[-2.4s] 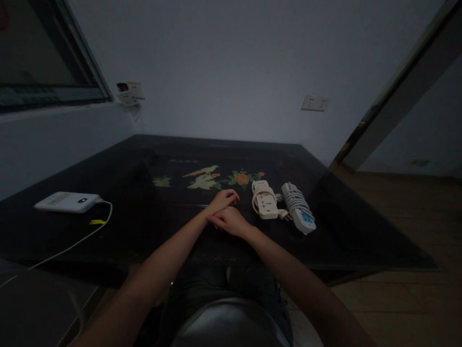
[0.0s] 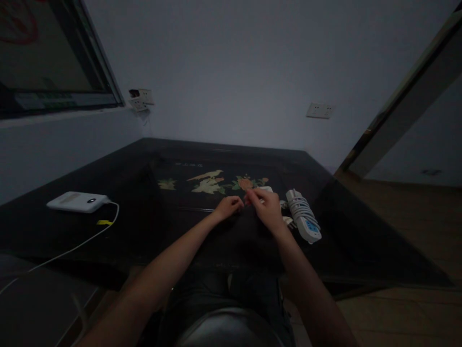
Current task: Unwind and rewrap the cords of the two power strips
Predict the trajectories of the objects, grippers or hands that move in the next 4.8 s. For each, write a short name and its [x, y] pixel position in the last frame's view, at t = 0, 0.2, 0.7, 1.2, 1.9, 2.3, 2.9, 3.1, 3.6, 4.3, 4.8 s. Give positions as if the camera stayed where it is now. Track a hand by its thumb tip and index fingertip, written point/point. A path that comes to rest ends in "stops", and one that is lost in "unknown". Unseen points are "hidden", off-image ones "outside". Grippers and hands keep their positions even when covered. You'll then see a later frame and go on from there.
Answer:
cream power strip with cord: [268, 202] [268, 202] [267, 207] [259, 207] [254, 198] [233, 179] [243, 185] [227, 187] [224, 182] [220, 183] [222, 179]
left hand: [241, 204]/[242, 209] [241, 204]/[243, 209] [242, 206]/[244, 210] [240, 199]/[241, 196] [233, 191]/[235, 190] [220, 182]/[213, 178] [229, 185]/[220, 175] [217, 177]/[213, 174] [207, 176]/[207, 173] [204, 174]/[202, 174] [206, 177]/[207, 176]
right hand: [247, 191]/[245, 201] [271, 187]/[275, 182] [260, 201]/[268, 189] [258, 199]/[257, 190] [261, 192]/[254, 186] [231, 211]/[229, 201] [239, 194]/[235, 203] [248, 191]/[241, 197] [256, 208]/[249, 205] [247, 195]/[243, 194] [255, 198]/[251, 197]

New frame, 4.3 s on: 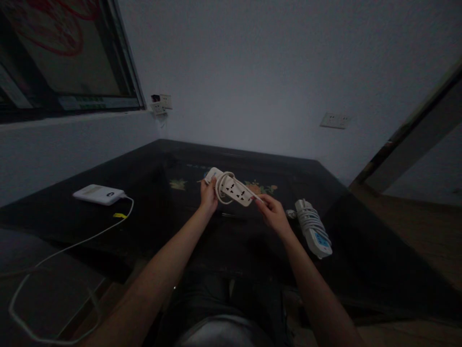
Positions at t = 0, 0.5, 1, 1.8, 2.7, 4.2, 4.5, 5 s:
left hand: [215, 177]/[212, 177] [216, 180]/[217, 179] [215, 176]/[207, 173] [210, 176]/[213, 172] [220, 180]/[218, 177] [207, 173]/[201, 172] [211, 176]/[214, 177] [205, 181]/[207, 175]
right hand: [256, 201]/[252, 200] [264, 204]/[259, 203] [257, 209]/[265, 217] [264, 203]/[264, 205] [235, 221]/[234, 207] [268, 202]/[259, 201] [272, 193]/[265, 190] [244, 229]/[238, 229]

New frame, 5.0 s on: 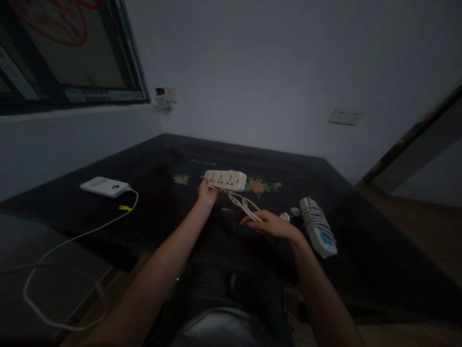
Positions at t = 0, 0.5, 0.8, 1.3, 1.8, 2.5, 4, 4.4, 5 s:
cream power strip with cord: [225, 180] [226, 180] [235, 191] [246, 208] [253, 227] [256, 229] [257, 229] stops
right hand: [247, 225]/[242, 225] [253, 251]/[243, 254] [263, 250]/[250, 250] [271, 210]/[264, 211] [259, 204]/[257, 208] [273, 187]/[269, 197] unknown

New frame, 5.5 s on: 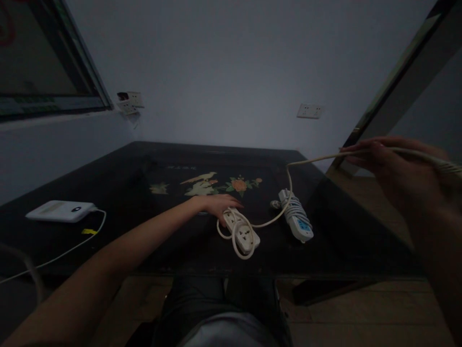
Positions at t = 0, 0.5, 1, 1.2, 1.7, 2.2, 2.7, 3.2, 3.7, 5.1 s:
cream power strip with cord: [241, 230] [241, 204] [224, 177] [230, 189] [249, 217] [237, 192] [236, 183] [237, 186] [239, 185] [249, 201]
left hand: [226, 228]/[241, 212] [227, 216]/[231, 197] [222, 191]/[216, 177] [224, 198]/[224, 183] [236, 229]/[238, 207] [231, 211]/[229, 197] [221, 202]/[220, 182] [225, 205]/[221, 189] [227, 202]/[227, 187] [234, 212]/[240, 192]
right hand: [369, 145]/[368, 147] [313, 158]/[305, 158] [283, 184]/[287, 196] [292, 137]/[289, 151] [314, 97]/[311, 92] [243, 223]/[240, 232] [237, 217]/[227, 221] [235, 211]/[234, 215] [233, 208]/[232, 216] [243, 195]/[240, 189]

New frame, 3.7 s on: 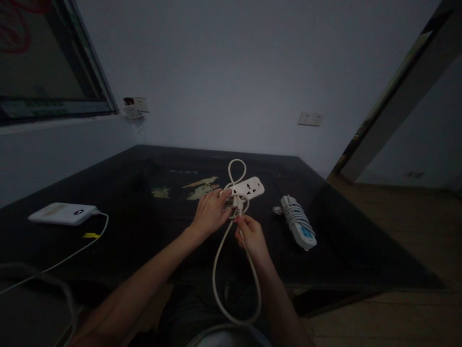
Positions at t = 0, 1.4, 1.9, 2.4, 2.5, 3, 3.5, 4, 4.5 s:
cream power strip with cord: [243, 191] [252, 207] [252, 212] [254, 215] [254, 218] [250, 217] [224, 196] [221, 183] [233, 199]
left hand: [230, 208]/[231, 192] [238, 218]/[243, 198] [237, 221]/[243, 196] [239, 227]/[235, 192] [242, 230]/[241, 200] [237, 227]/[241, 206] [226, 205]/[222, 196] [218, 195]/[220, 190] [214, 226]/[233, 208]
right hand: [237, 214]/[236, 222] [246, 201]/[243, 195] [237, 208]/[240, 203] [244, 184]/[246, 179] [247, 160]/[248, 154] [270, 22]/outside [366, 235]/[324, 270] [288, 244]/[277, 237] [289, 212]/[284, 208]

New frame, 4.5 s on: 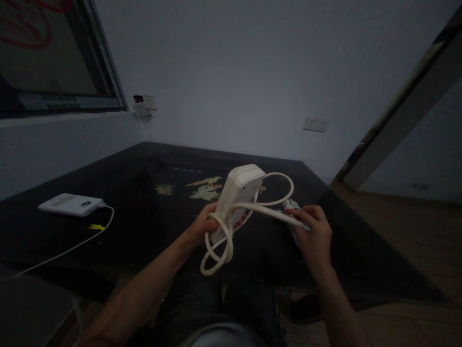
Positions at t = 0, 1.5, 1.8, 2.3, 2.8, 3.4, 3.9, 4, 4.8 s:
cream power strip with cord: [237, 200] [251, 237] [265, 294] [259, 264] [251, 251] [253, 257] [248, 256] [246, 251] [230, 219]
left hand: [217, 224]/[236, 208] [226, 265]/[241, 226] [233, 294]/[259, 254] [240, 274]/[253, 244] [234, 260]/[245, 233] [234, 266]/[246, 237] [232, 264]/[244, 237] [231, 259]/[242, 234] [216, 230]/[222, 211]
right hand: [291, 215]/[286, 211] [276, 221]/[267, 218] [274, 220]/[265, 220] [267, 220]/[262, 208] [274, 192]/[268, 195] [256, 230]/[250, 223] [248, 206]/[243, 200] [248, 201]/[243, 193] [221, 257]/[208, 255]

